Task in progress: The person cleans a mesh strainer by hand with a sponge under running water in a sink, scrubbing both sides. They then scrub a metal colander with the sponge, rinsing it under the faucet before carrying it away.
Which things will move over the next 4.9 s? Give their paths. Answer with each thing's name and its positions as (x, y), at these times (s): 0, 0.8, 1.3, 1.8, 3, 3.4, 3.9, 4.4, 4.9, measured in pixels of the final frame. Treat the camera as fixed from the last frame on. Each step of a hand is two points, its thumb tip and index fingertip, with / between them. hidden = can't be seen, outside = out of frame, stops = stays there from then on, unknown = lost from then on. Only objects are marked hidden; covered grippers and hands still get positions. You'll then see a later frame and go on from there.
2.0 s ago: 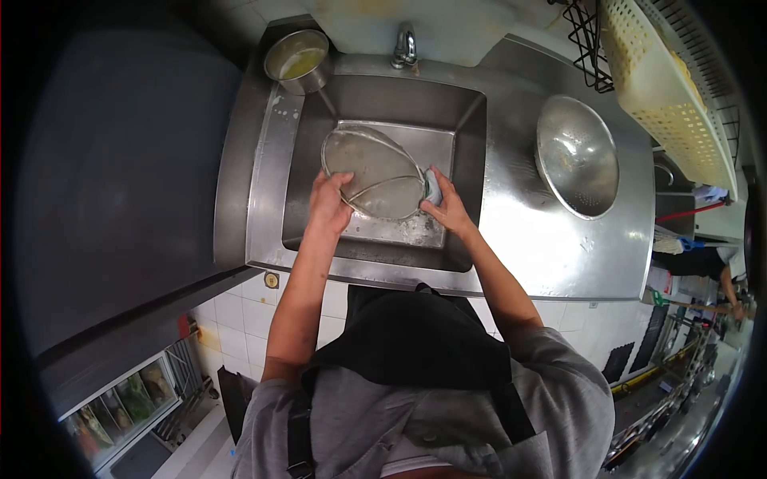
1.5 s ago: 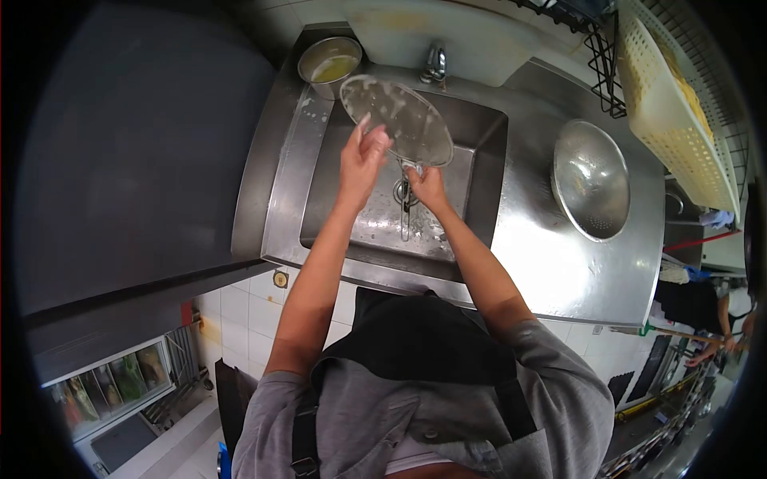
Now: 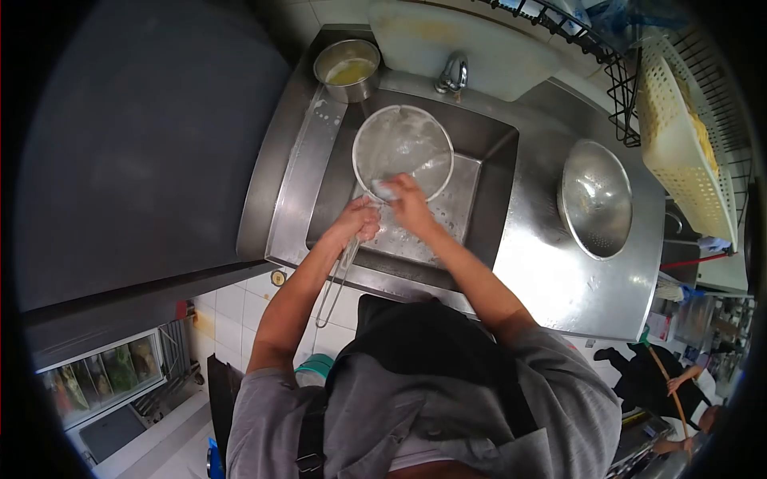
mesh strainer with metal handle: (403, 154) (405, 177) (397, 165) (413, 197) (374, 155) (369, 151) (403, 175) (395, 210) (397, 202)
blue-green soapy sponge: (383, 189) (405, 132) (400, 203) (387, 161) (394, 163) (427, 192) (395, 186) (437, 198) (378, 220)
left hand: (377, 213)/(374, 204) (371, 229)/(374, 215) (367, 219)/(368, 208) (374, 230)/(380, 211) (352, 215)/(354, 205) (336, 203)/(340, 193) (363, 208)/(360, 201) (358, 234)/(357, 228) (364, 229)/(356, 226)
right hand: (410, 192)/(400, 176) (398, 141)/(399, 127) (409, 203)/(409, 187) (394, 158)/(392, 146) (387, 172)/(388, 159) (426, 193)/(424, 186) (395, 183)/(398, 175) (430, 194)/(429, 188) (386, 214)/(380, 208)

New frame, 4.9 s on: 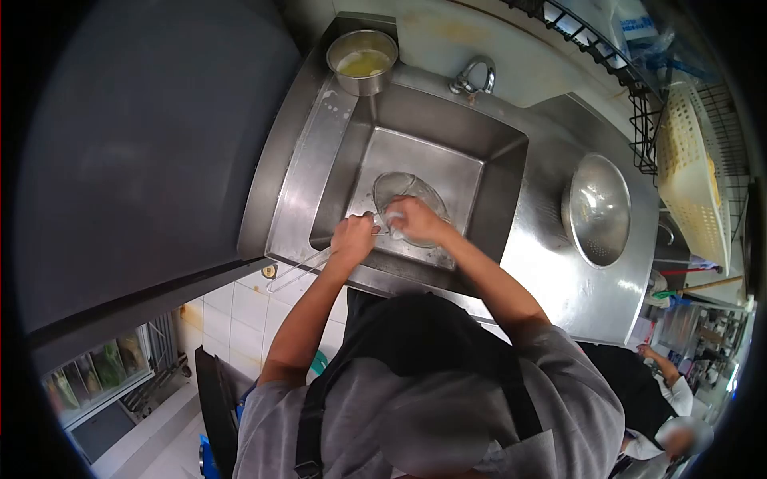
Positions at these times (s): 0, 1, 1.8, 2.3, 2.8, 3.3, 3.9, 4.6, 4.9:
mesh strainer with metal handle: (410, 204) (396, 180) (390, 185) (427, 142) (430, 127) (461, 168) (431, 158) (440, 164) (444, 166)
blue-green soapy sponge: (388, 220) (422, 213) (363, 63) stops
left hand: (376, 230)/(366, 226) (362, 211)/(353, 207) (386, 212)/(381, 203) (437, 160)/(441, 158) (457, 137)/(464, 139) (479, 122)/(478, 124) (439, 204)/(438, 204) (407, 242)/(410, 229) (390, 238)/(393, 229)
right hand: (399, 216)/(392, 209) (428, 214)/(425, 205) (447, 98)/(449, 96) (462, 117)/(460, 106) (457, 143)/(454, 138) (484, 239)/(480, 217) (451, 219)/(446, 219) (451, 126)/(448, 123) (456, 132)/(449, 128)

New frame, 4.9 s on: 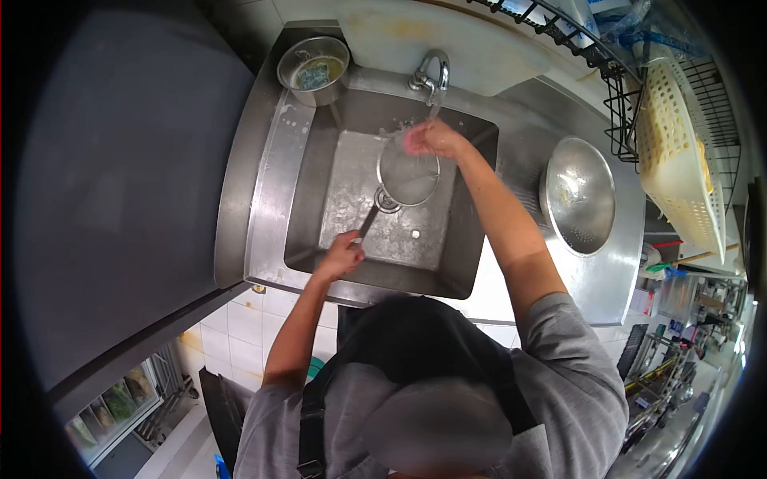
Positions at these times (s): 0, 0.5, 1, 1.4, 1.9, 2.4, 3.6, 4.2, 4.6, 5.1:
mesh strainer with metal handle: (409, 170) (379, 178) (377, 168) (407, 170) (440, 197) (402, 157) (416, 187) (448, 179) (464, 202) (609, 373)
left hand: (361, 250)/(363, 241) (329, 266)/(332, 255) (327, 261)/(331, 255) (355, 247)/(357, 232) (392, 259)/(392, 248) (343, 246)/(346, 221) (357, 280)/(359, 278) (382, 274)/(385, 263) (339, 285)/(347, 276) (515, 363)/(514, 361)
right hand: (418, 133)/(411, 129) (423, 131)/(416, 130) (416, 129)/(407, 128) (415, 129)/(404, 126) (419, 120)/(413, 116) (419, 134)/(410, 130) (448, 125)/(443, 123) (506, 278)/(504, 271) (481, 322)/(483, 315) (525, 364)/(522, 345)

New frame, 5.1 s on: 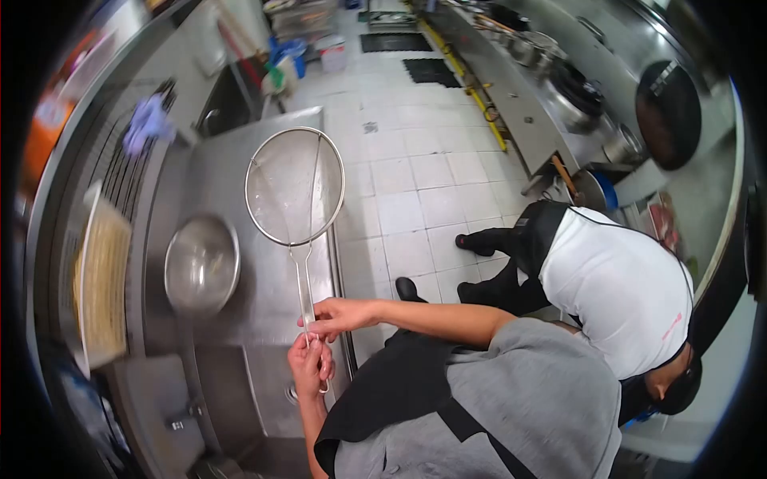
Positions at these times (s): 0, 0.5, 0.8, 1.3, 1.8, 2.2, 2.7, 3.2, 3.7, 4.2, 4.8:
mesh strainer with metal handle: (295, 187) (441, 99) (485, 80) (551, 89) (588, 102) (583, 108) (586, 59) (546, 37) (527, 34) (527, 34) hidden
left hand: (315, 342)/(319, 336) (374, 213)/(369, 210) (365, 172)/(360, 176) (394, 79)/(394, 79) (451, 53)/(453, 56) (463, 42)/(464, 45) (494, 23)/(500, 18) (499, 24)/(502, 22) (500, 31)/(503, 28) (505, 37)/(506, 35) (545, 112)/(551, 120)
right hand: (315, 326)/(307, 324) (440, 146)/(437, 150) (482, 117)/(480, 121) (538, 117)/(537, 116) (565, 119)/(573, 118) (563, 123)/(572, 123) (554, 65)/(558, 68) (525, 42)/(526, 44) (509, 70)/(508, 75) (437, 129)/(435, 127) (453, 147)/(452, 152)

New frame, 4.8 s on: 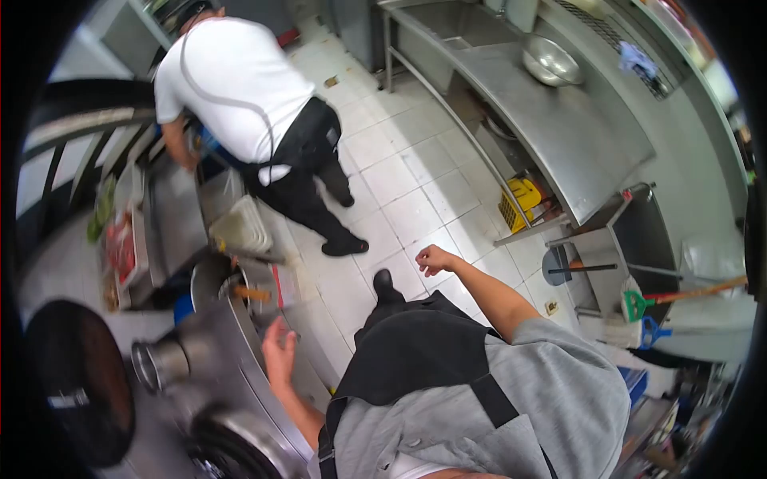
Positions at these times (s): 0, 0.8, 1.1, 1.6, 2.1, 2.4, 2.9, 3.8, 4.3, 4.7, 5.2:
steel colander bowl: (551, 61) (551, 61) (551, 61) (508, 36) (460, 11) (457, 8) (459, 1) (458, 8) (458, 28) (465, 37) (468, 31)
small food scraps: hidden hidden (547, 65) (508, 35) (459, 12) (456, 9) (454, 11) (440, 8) (469, 8) (587, 57) (581, 122)
left hand: (289, 338)/(278, 323) (404, 118)/(403, 113) (411, 86)/(409, 83) (458, 27)/(461, 30) (436, 18)/(439, 22) (435, 15)/(437, 19) (433, 5)/(436, 8) (433, 6)/(436, 11) (425, 17)/(428, 21) (440, 26)/(440, 34) (453, 30)/(452, 37)
right hand: (422, 261)/(420, 261) (563, 152)/(568, 154) (570, 97)/(568, 107) (512, 59)/(515, 60) (530, 76)/(543, 81) (497, 31)/(500, 31) (453, 19)/(454, 19) (438, 15)/(440, 19) (462, 15)/(463, 16) (587, 75)/(591, 80) (578, 139)/(579, 141)

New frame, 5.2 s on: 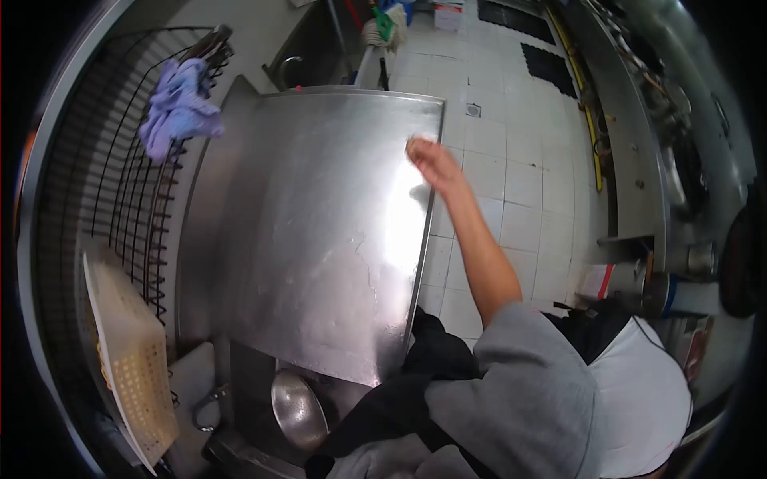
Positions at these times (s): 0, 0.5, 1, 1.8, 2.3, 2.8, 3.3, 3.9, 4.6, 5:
steel colander bowl: (301, 408) (281, 411) (297, 291) (294, 136) stops
small food scraps: (412, 147) (477, 260) (522, 207) (580, 106) (553, 60) outside outside hidden hidden hidden
left hand: (330, 422)/(333, 414) (328, 430)/(328, 420) (325, 360)/(317, 346) (341, 121)/(349, 121) (459, 14)/(450, 10) (440, 63)/(435, 69) (416, 2)/(409, 5) (528, 46)/(527, 50) (553, 82)/(551, 92) (574, 118)/(571, 131)
right hand: (418, 144)/(414, 141) (481, 258)/(479, 254) (527, 207)/(525, 204) (580, 102)/(581, 104) (554, 60)/(554, 60) outside outside outside (437, 32)/(437, 34) (371, 47)/(369, 60)

